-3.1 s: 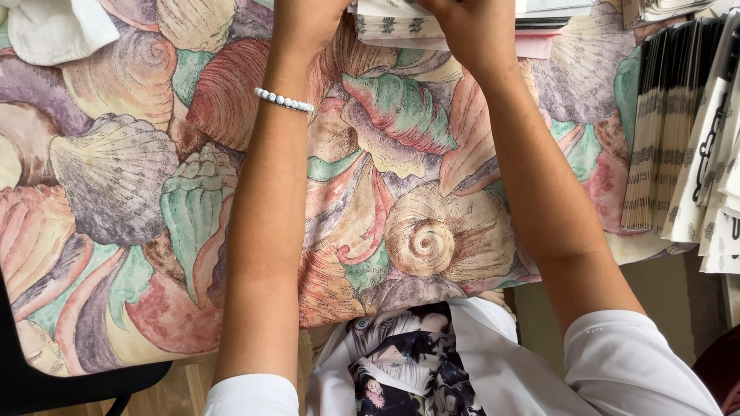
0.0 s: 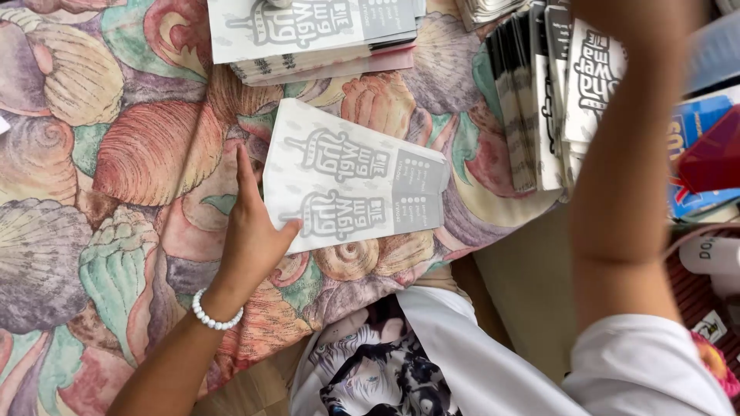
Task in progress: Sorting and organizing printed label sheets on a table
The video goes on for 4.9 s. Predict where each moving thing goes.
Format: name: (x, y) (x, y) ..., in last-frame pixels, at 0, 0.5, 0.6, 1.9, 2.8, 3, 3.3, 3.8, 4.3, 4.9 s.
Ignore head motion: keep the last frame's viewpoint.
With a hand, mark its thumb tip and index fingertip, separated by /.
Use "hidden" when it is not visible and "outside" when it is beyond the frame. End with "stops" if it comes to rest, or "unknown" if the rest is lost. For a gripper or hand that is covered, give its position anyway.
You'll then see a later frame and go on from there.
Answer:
white printed shawarma wrapper sheet: (353, 179) (344, 167) (353, 185) (315, 148) (269, 191) (274, 181) (288, 194) (283, 156) (269, 138) (280, 135)
left hand: (298, 227)/(238, 143) (292, 214)/(287, 198) (299, 227)/(292, 191) (251, 167)/(250, 154) (244, 164)/(237, 154) (247, 174)/(240, 163) (258, 182)/(260, 167) (229, 172)/(227, 159) (219, 176)/(214, 157) (239, 174)/(231, 158)
right hand: (452, 70)/(430, 11) (359, 142)/(355, 119) (357, 135)/(367, 132) (384, 110)/(386, 54) (374, 119)/(365, 72) (371, 151)/(337, 108) (388, 214)/(336, 116) (361, 124)/(356, 109) (367, 129)/(371, 72) (359, 129)/(361, 92)

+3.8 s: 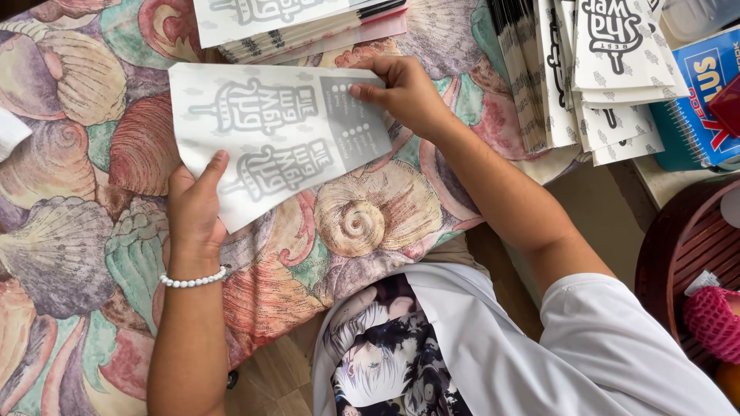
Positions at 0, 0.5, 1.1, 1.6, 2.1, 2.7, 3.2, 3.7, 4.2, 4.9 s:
white printed shawarma wrapper sheet: (275, 133) (256, 113) (268, 109) (270, 108) (276, 110) (283, 120) (335, 210) (344, 205) stops
left hand: (225, 153)/(224, 141) (212, 155)/(207, 138) (231, 152)/(224, 138) (238, 152)/(231, 139) (237, 152)/(230, 137) (238, 151)/(231, 134) (260, 220)/(241, 201) (274, 172)/(276, 164) (271, 173)/(272, 168) (261, 178)/(262, 168)
right hand: (349, 90)/(344, 77) (353, 93)/(353, 33) (348, 96)/(347, 57) (353, 94)/(357, 26) (358, 80)/(360, 41) (312, 71)/(304, 53) (327, 139)/(329, 136) (331, 142)/(327, 140) (316, 144)/(314, 148) (319, 144)/(311, 147)

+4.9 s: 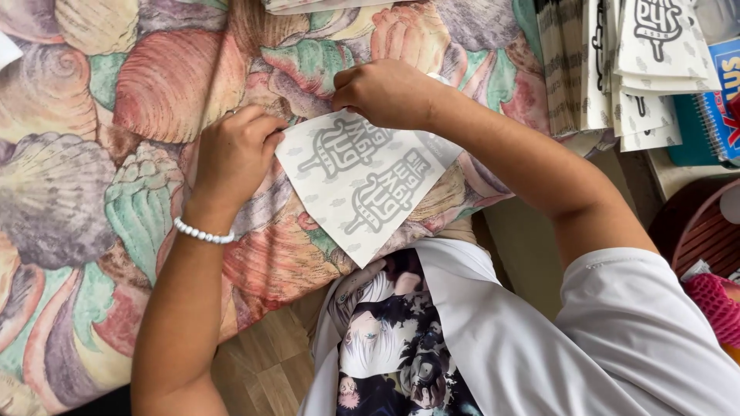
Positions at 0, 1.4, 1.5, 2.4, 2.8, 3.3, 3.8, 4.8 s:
white printed shawarma wrapper sheet: (364, 176) (369, 180) (369, 179) (375, 175) (378, 171) (384, 169) (383, 174) (389, 174)
left hand: (281, 136)/(284, 125) (296, 138)/(281, 145) (287, 147)/(284, 142) (305, 157)/(314, 125) (307, 158)/(314, 124) (307, 159)/(314, 125) (304, 158)/(322, 120) (318, 146)/(346, 115)
right hand: (344, 106)/(334, 110) (359, 110)/(316, 122) (359, 108)/(315, 122) (364, 116)/(342, 114) (411, 84)/(386, 92) (434, 77)/(397, 88) (431, 90)/(385, 99) (427, 96)/(409, 100)

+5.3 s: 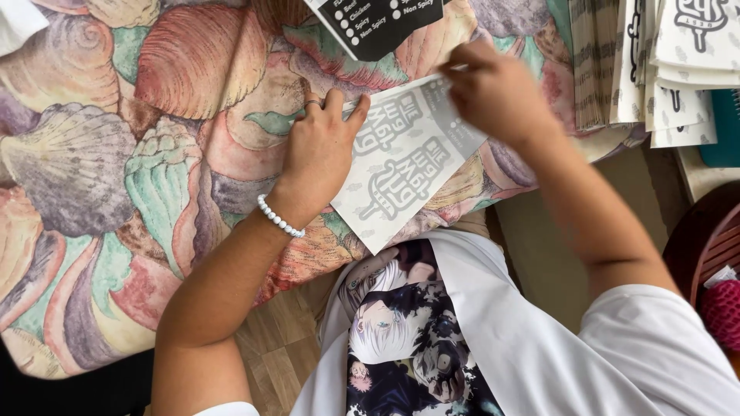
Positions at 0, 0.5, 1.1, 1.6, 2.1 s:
loose printed wrapper sheets with black ends: (372, 23) (372, 23) outside outside hidden
left hand: (336, 129)/(363, 97) (324, 136)/(343, 104) (336, 141)/(350, 106) stops
right hand: (455, 74)/(433, 74) (464, 85)/(449, 75) (353, 62)/(304, 14) (277, 38)/outside unknown

